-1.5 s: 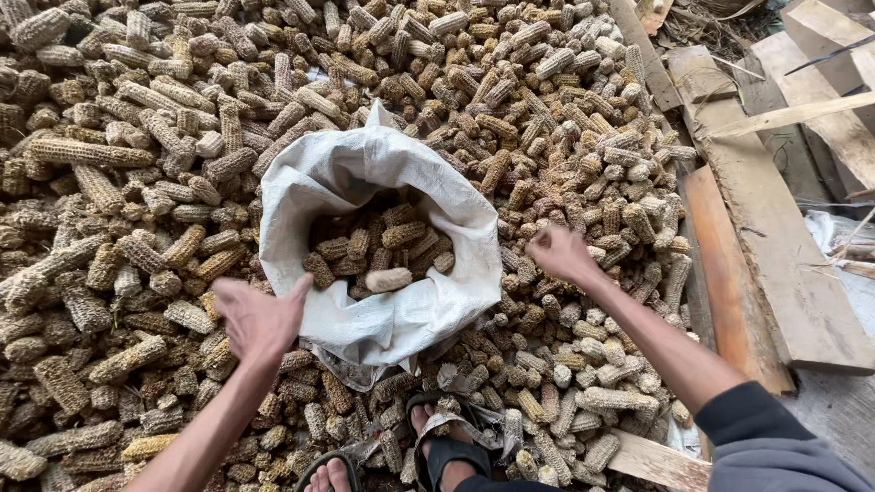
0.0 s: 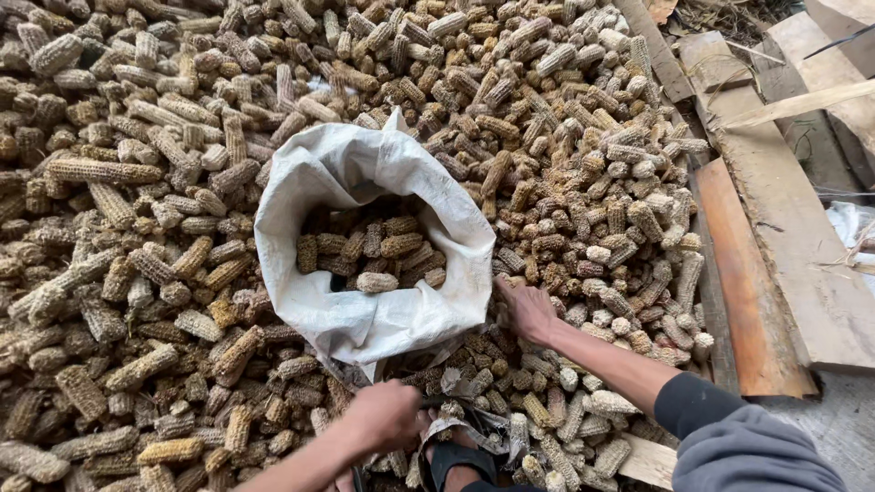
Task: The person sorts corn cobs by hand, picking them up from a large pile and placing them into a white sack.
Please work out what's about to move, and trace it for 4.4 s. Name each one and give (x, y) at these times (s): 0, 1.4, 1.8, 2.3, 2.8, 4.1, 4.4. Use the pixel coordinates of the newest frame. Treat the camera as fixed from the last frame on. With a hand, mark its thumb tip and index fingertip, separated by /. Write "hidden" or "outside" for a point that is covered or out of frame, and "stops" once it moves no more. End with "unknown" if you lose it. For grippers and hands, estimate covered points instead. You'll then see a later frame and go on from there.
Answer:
handful of brown corn cobs: (503, 290) (402, 246) (371, 251) stops
handful of tan corn cobs: hidden hidden (653, 210) (650, 225) (532, 212) (415, 269) (415, 269)
left hand: (418, 420)/(406, 424) (386, 314)/(369, 298) (347, 357)/(349, 343) (350, 352)/(351, 342) (368, 302)/(371, 297) (373, 327)/(364, 315) (368, 325)/(364, 311)
right hand: (508, 302)/(498, 280) (477, 232)/(482, 216) (614, 205)/(643, 191) (617, 227)/(643, 216) (526, 233)/(532, 206) (587, 302)/(609, 301) (594, 299)/(609, 288)

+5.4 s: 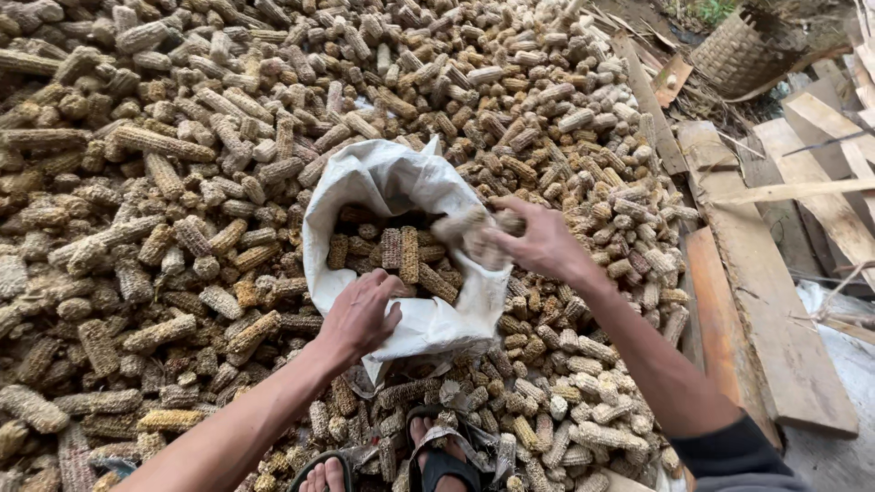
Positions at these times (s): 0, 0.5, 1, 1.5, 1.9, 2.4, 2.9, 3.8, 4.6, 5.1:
white woven sack: (406, 253) (410, 255) (420, 265) (412, 269) (404, 272) (408, 276) (404, 287) (406, 287) (404, 286) (404, 277)
handful of pale corn cobs: (474, 232) (449, 248) hidden hidden hidden hidden hidden hidden hidden hidden
left hand: (398, 311)/(397, 299) (361, 321)/(368, 317) (358, 292)/(329, 270) (294, 242)/(298, 255) (365, 308)/(335, 320) (308, 363)/(310, 348) (319, 356)/(336, 364) (302, 340)/(318, 363) (290, 337)/(299, 363) (397, 335)/(396, 305)
right hand: (483, 243)/(493, 216) (523, 227)/(518, 236) (507, 262)/(514, 240) (474, 344)/(450, 353) (395, 318)/(402, 321) (344, 330)/(358, 329) (336, 339)/(344, 357) (359, 308)/(358, 321) (373, 327)/(369, 304) (411, 247)/(401, 221)

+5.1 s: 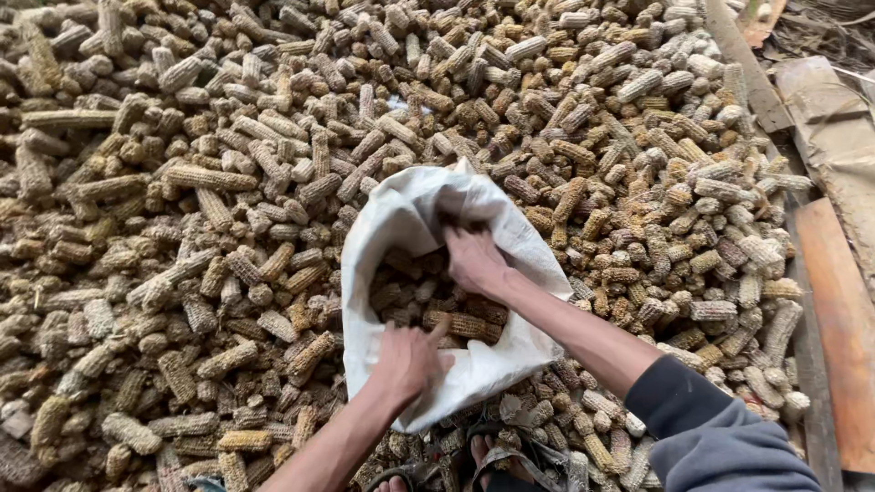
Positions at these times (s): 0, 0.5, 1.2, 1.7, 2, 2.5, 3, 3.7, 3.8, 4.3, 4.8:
white woven sack: (451, 294) (444, 288) (445, 266) (461, 290) stops
handful of short corn cobs: hidden hidden hidden hidden (669, 344) (681, 359) (646, 348) (625, 334) (595, 301) (450, 292) (450, 292)
left hand: (448, 359)/(445, 325) (444, 271)/(443, 274) (423, 256)/(407, 235) (448, 323)/(474, 283) (439, 459)/(459, 410) (425, 476)/(421, 438) outside/(462, 469) outside outside outside (305, 437)/(279, 398)
right hand: (457, 260)/(444, 231) (465, 254)/(462, 254) (499, 248)/(492, 240) (611, 290)/(615, 279) (631, 354)/(659, 336) (674, 368)/(670, 346) (632, 366)/(652, 335) (604, 369)/(614, 328) (584, 327)/(584, 296) (622, 336)/(623, 320) (627, 424)/(648, 391)

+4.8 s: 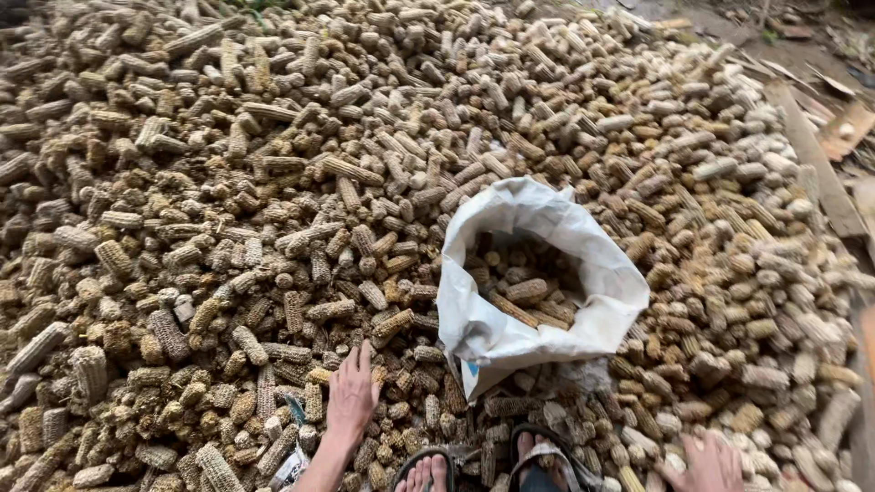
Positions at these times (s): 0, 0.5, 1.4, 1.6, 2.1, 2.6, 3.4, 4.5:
torn plastic strip: (544, 448) (544, 448) (544, 448) (544, 448) (544, 448) (544, 448) (544, 448) (525, 432)
handful of pale corn cobs: (700, 448) (693, 443) (616, 288) (619, 294) (592, 299) hidden hidden hidden
handful of greyish corn cobs: hidden (384, 314) (413, 369) (427, 356) (542, 263) (555, 271) hidden hidden
long tan corn cob: hidden hidden hidden hidden hidden hidden (641, 480) (596, 367)
left hand: (374, 380)/(365, 340) (383, 334)/(401, 324) (427, 381)/(407, 372) (442, 365)/(430, 364) (565, 273)/(550, 280) (590, 321)/(563, 267) (545, 474)/(546, 435) (483, 452)/(480, 432)
right hand: (655, 462)/(681, 437) (671, 463)/(682, 427) (619, 273)/(610, 272) (631, 279)/(621, 275) (630, 316)/(623, 310) (637, 377)/(636, 363) (618, 491)/(631, 464) (648, 371)/(635, 360)

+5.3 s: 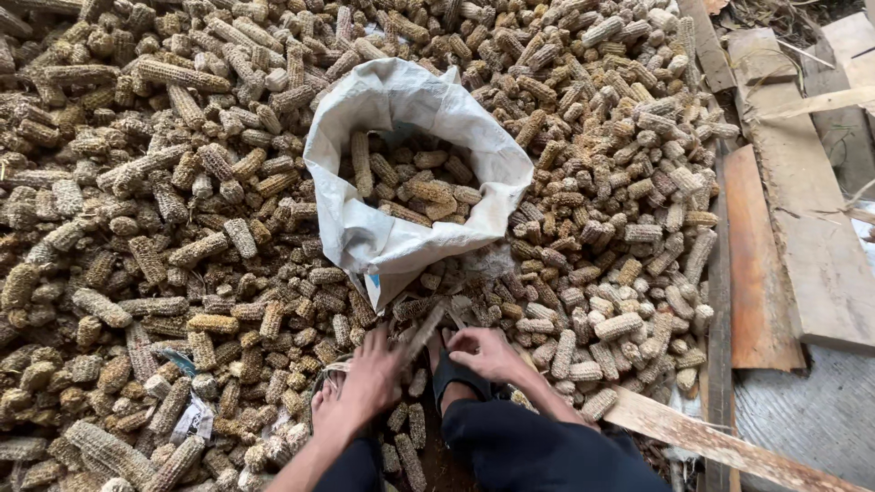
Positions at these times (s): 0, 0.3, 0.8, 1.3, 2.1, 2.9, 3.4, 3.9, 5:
torn plastic strip: (429, 325) (418, 342) (423, 257) (463, 304) stops
pale corn cob: hidden hidden hidden (238, 220) (281, 117) (419, 148) (419, 148) (419, 148) hidden
handful of brown corn cobs: hidden hidden hidden hidden hidden hidden (415, 302) (388, 268) (425, 172)
left hand: (384, 379)/(409, 355) (391, 379)/(392, 366) (388, 230)/(385, 225) (249, 233)/(257, 227) (295, 130)/(269, 113) (405, 246)/(403, 235) (385, 276)/(381, 269) (343, 354)/(351, 353) (315, 163)/(309, 166)
right hand: (451, 356)/(448, 351) (425, 332)/(421, 326) (394, 244)/(379, 226) (475, 149)/(477, 145) (536, 227)/(547, 218) (465, 235)/(474, 231) (407, 303)/(401, 288) (374, 267)/(382, 263) (453, 184)/(455, 181)

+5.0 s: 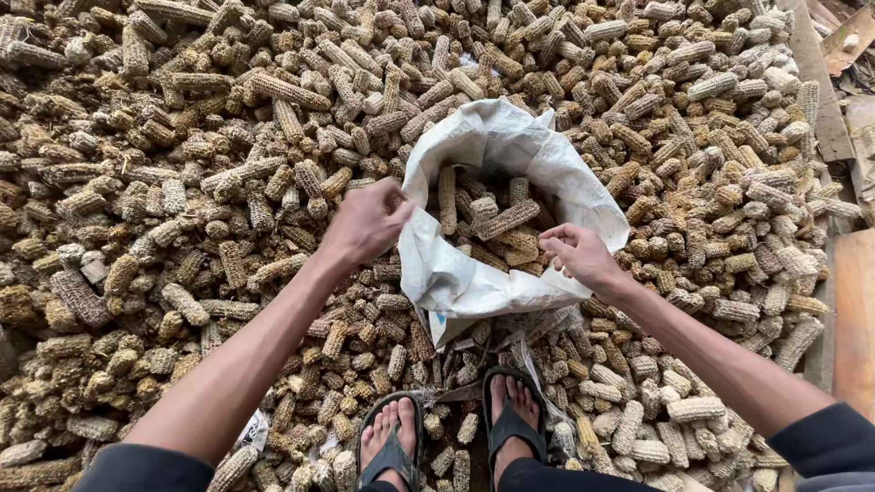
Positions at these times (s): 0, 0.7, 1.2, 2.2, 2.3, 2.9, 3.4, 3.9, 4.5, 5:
handful of golden corn cobs: hidden hidden (350, 177) (407, 156) (472, 184) (484, 248) stops
golden corn cob: hidden hidden hidden hidden hidden (334, 180) (396, 133) (514, 225) stops
left hand: (415, 210)/(406, 209) (350, 228)/(331, 227) (381, 183)/(382, 189) (426, 167)/(401, 149) (447, 155)/(431, 145) (339, 200)/(339, 180) (398, 161)/(381, 139) (401, 187)/(404, 184) (362, 174)/(354, 175) (354, 230)/(345, 201)
right hand: (545, 243)/(545, 238) (534, 252)/(532, 244) (541, 258)/(540, 251) (540, 251)/(536, 247) (543, 255)/(537, 251) (543, 253)/(542, 253) (532, 234)/(531, 231) (542, 250)/(541, 247) (672, 235)/(669, 230) (637, 196)/(610, 164)

